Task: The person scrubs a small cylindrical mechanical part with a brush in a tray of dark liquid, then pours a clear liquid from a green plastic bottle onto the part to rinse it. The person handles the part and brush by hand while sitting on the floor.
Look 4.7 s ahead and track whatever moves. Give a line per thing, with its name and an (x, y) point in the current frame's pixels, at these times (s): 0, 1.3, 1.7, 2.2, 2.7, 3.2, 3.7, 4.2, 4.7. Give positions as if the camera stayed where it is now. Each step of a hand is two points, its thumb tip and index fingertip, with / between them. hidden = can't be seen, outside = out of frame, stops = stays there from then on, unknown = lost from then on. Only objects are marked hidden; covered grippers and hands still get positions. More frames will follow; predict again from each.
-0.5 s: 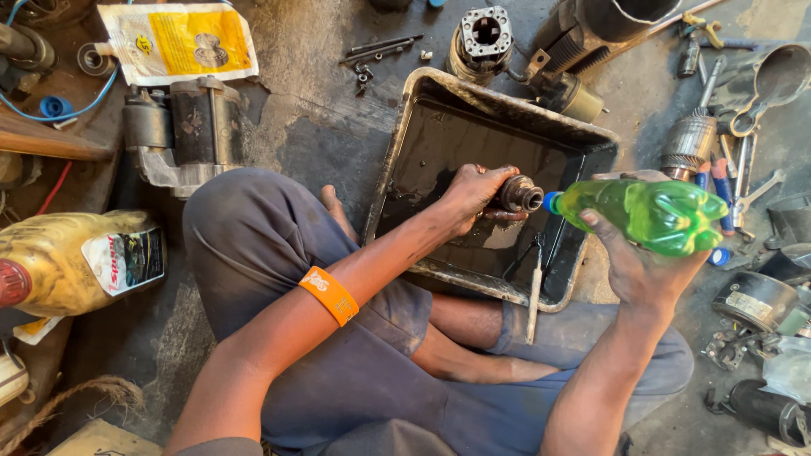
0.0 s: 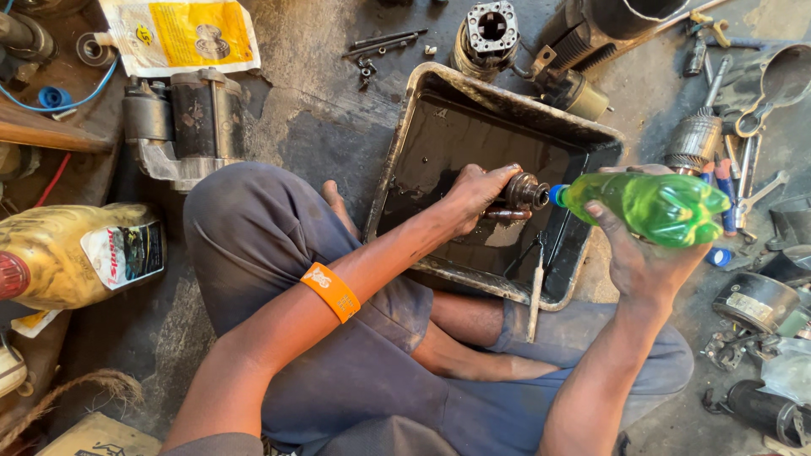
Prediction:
green plastic bottle with blue cap: (642, 206) (681, 223) (711, 232) (683, 226) (665, 221) (662, 208) (705, 194) (661, 238) (673, 244)
small cylindrical metal gear part: (523, 191) (514, 189) (525, 185) (529, 191) (529, 191) (530, 191) (512, 194) (515, 192) (507, 184)
left hand: (520, 167)/(526, 188) (527, 185)/(532, 150) (531, 210)/(549, 181) (533, 216)/(557, 193) (528, 214)/(557, 189) (530, 216)/(553, 189) (512, 169)/(520, 184) (512, 164)/(519, 185) (520, 177)/(509, 156)
right hand: (588, 202)/(701, 158) (619, 213)/(697, 183) (661, 221)/(743, 203) (631, 209)/(697, 186) (609, 213)/(714, 177) (619, 204)/(714, 166) (695, 202)/(709, 168) (595, 228)/(656, 201) (610, 233)/(670, 203)

